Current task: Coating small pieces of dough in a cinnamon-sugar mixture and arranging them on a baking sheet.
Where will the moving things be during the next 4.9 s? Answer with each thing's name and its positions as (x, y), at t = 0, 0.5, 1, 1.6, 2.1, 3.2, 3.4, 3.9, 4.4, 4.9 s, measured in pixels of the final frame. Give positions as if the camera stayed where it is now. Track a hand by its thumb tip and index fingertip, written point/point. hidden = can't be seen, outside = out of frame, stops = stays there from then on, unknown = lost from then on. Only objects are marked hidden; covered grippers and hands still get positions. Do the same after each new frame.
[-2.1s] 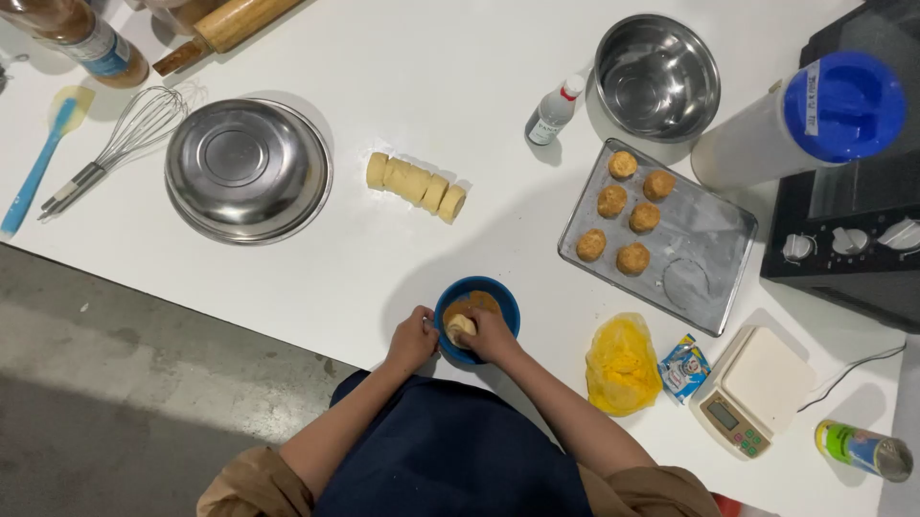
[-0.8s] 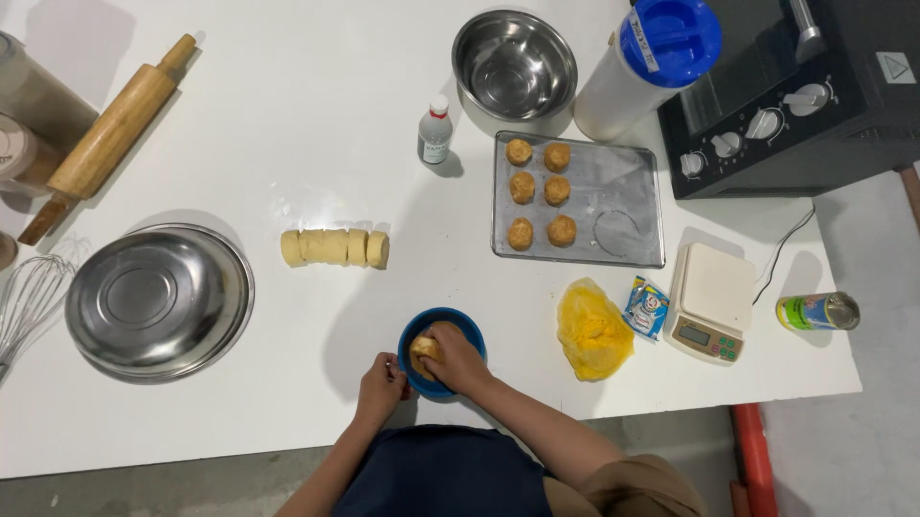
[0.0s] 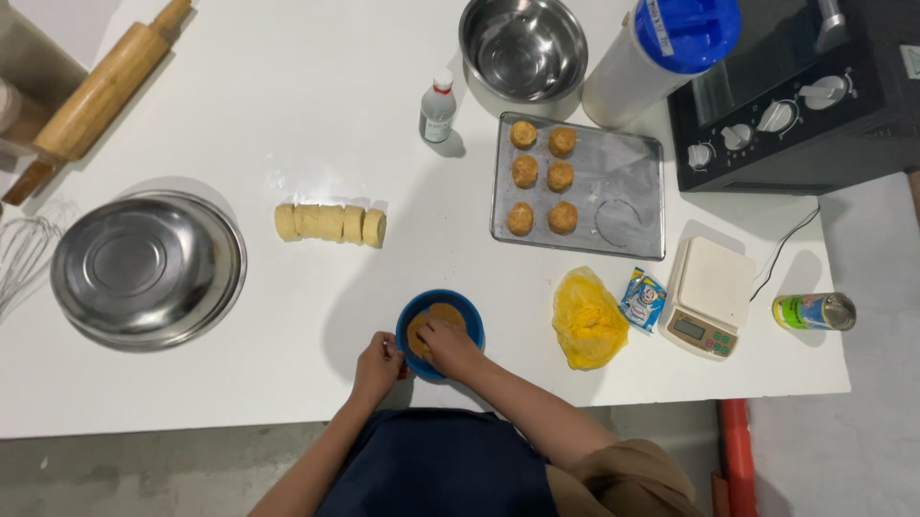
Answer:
round dough slice: (423, 336) (433, 341) (433, 330) (430, 326) (421, 329) (422, 332) (422, 344) (425, 347) (464, 329) (607, 229)
left hand: (400, 351)/(396, 343) (402, 352)/(398, 343) (400, 354)/(398, 344) (401, 355)/(397, 345) (402, 356)/(399, 347) (402, 357)/(400, 347) (402, 356)/(399, 347) (406, 353)/(404, 344) (417, 334)/(417, 329) (417, 331)/(413, 328)
right hand: (425, 356)/(418, 334) (434, 354)/(429, 322) (439, 333)/(439, 310) (425, 338)/(437, 318) (436, 324)/(437, 305) (430, 332)/(435, 314) (428, 334)/(435, 323) (422, 362)/(436, 337) (459, 332)/(468, 316) (600, 228)/(607, 223)

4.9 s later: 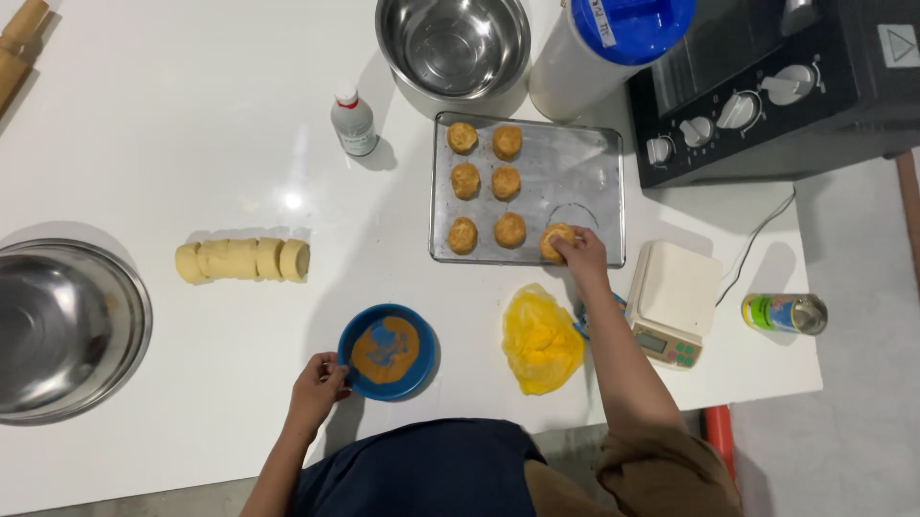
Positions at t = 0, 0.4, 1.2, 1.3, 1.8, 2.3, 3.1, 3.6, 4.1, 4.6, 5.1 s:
round dough slice: (295, 260) (295, 260) (306, 264) (307, 262) (317, 261) (332, 270) (443, 341) (450, 336) (409, 341) (388, 360) (345, 395)
small blue bowl: (387, 350) (387, 350) (387, 350) (387, 350) (387, 350) (387, 350) (408, 350) (403, 352) (375, 379) (348, 385) (340, 385)
left hand: (345, 366)/(344, 359) (340, 369)/(339, 365) (275, 423)/(279, 414) (255, 441)/(259, 431) (222, 456)/(229, 445) (206, 458)/(217, 448) (379, 372)/(370, 351) (375, 355)/(376, 338) (350, 373)/(348, 347) (325, 371)/(325, 345) (317, 381)/(313, 353)
right hand: (551, 239)/(560, 231) (548, 232)/(562, 225) (311, 285)/(313, 233) (307, 290)/(306, 233) (313, 245)/(337, 234) (325, 265)/(336, 255) (441, 334)/(448, 317) (457, 323)/(456, 310) (412, 334)/(412, 313) (390, 353)/(390, 328) (342, 402)/(337, 381)

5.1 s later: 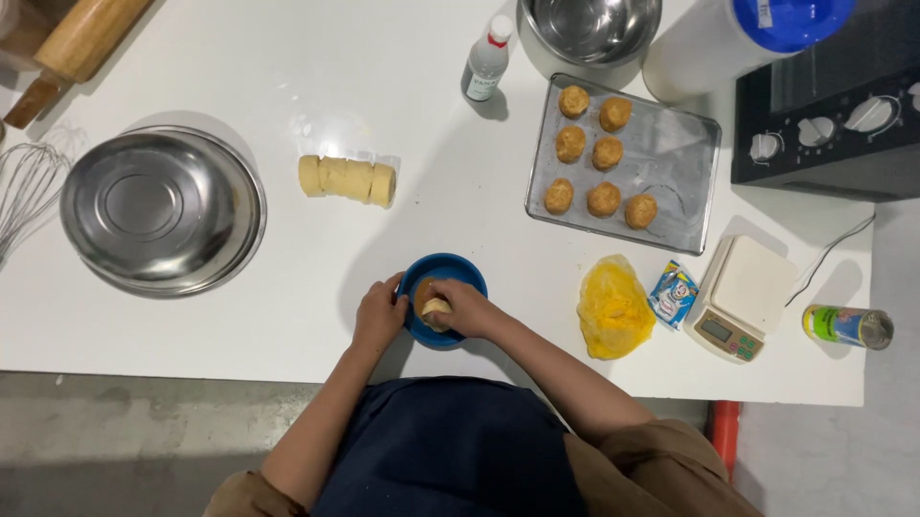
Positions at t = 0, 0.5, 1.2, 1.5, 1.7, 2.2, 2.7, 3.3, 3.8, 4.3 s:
left hand: (404, 297)/(402, 271) (398, 306)/(395, 285) (400, 305)/(400, 286) (400, 306)/(400, 290) stops
right hand: (432, 318)/(428, 299) (430, 318)/(421, 300) (427, 312)/(436, 296) (432, 315)/(436, 285) (444, 298)/(443, 281) (426, 320)/(436, 284) (426, 324)/(433, 298) (456, 305)/(453, 291) (437, 327)/(443, 293) (453, 329)/(453, 309)

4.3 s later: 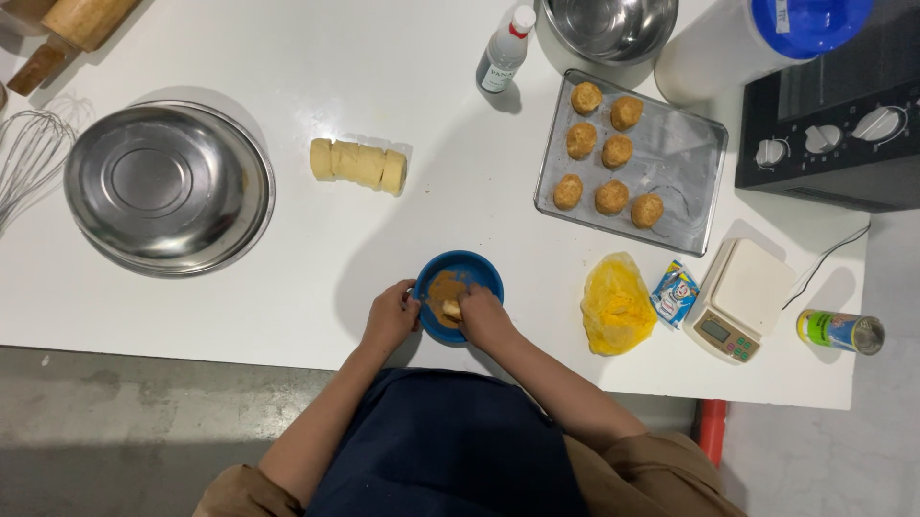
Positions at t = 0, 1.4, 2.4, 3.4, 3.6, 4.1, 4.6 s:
round dough slice: (451, 309) (437, 282) (448, 296) (679, 189) (672, 183) (659, 173) (659, 173)
left hand: (416, 299)/(417, 282) (414, 298)/(416, 284) (412, 297)/(414, 281) (408, 284)/(404, 274) (395, 294)/(389, 285) (384, 309)/(378, 301) (346, 316)/(342, 305)
right hand: (461, 321)/(461, 301) (437, 300)/(444, 278) (448, 311)/(455, 288) (653, 191)/(652, 190) (647, 182)/(651, 183) (663, 162)/(663, 157) (431, 188)/(433, 161)

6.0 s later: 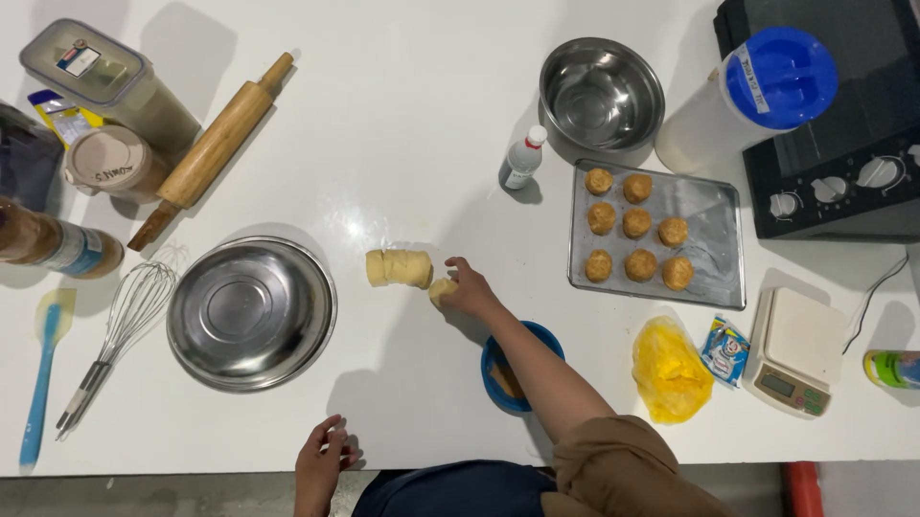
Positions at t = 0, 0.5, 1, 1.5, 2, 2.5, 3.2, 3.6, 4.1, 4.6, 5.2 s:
round dough slice: (443, 293) (502, 344) (521, 373) (508, 377) (515, 389) (511, 379) (512, 386) (509, 385) stops
left hand: (341, 432)/(340, 420) (367, 405)/(367, 392) (447, 390)/(446, 377) (475, 391)/(466, 375) (478, 389)/(474, 383) (479, 387)/(474, 380) (480, 386)/(475, 381) stops
right hand: (438, 301)/(447, 266) (502, 357)/(503, 333) (526, 386)/(520, 365) (507, 388)/(504, 360) (512, 400)/(509, 373) (508, 393)/(510, 368) (522, 396)/(516, 378) (520, 391)/(510, 377) (517, 405)/(503, 390) (507, 402)/(503, 366) (503, 408)/(505, 379)

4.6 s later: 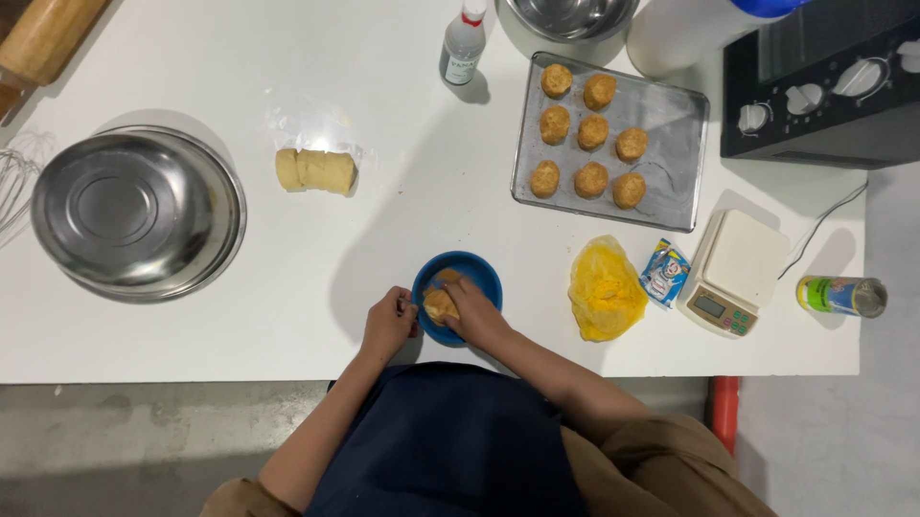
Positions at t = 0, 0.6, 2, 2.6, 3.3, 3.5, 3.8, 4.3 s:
round dough slice: (438, 304) (442, 310) (434, 311) (440, 316) (448, 294) (443, 300) (440, 300) (445, 284)
right hand: (442, 321)/(441, 284) (439, 326)/(444, 298) (438, 320)/(429, 299) (440, 330)/(440, 305) (465, 287)/(458, 273) (448, 305)/(443, 292) (442, 312)/(439, 279) (448, 298)/(449, 273)

